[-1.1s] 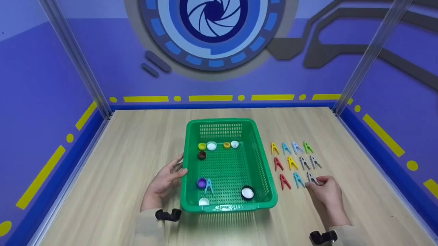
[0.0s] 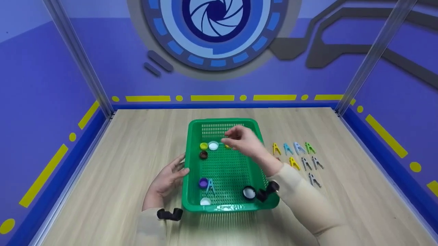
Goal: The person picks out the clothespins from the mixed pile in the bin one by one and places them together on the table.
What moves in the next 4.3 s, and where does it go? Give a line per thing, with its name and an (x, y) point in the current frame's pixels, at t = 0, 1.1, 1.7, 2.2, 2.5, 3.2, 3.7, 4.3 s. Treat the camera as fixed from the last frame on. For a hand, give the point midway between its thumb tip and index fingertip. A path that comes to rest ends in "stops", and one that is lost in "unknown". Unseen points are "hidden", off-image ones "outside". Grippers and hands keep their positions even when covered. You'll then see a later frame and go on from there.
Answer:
light blue clothespin: (210, 185) (212, 181) (212, 182) (209, 169) (216, 156) (260, 146) (312, 162) (327, 177)
right hand: (226, 141) (218, 186) (218, 184) (216, 171) (222, 158) (265, 151) (313, 164) (328, 181)

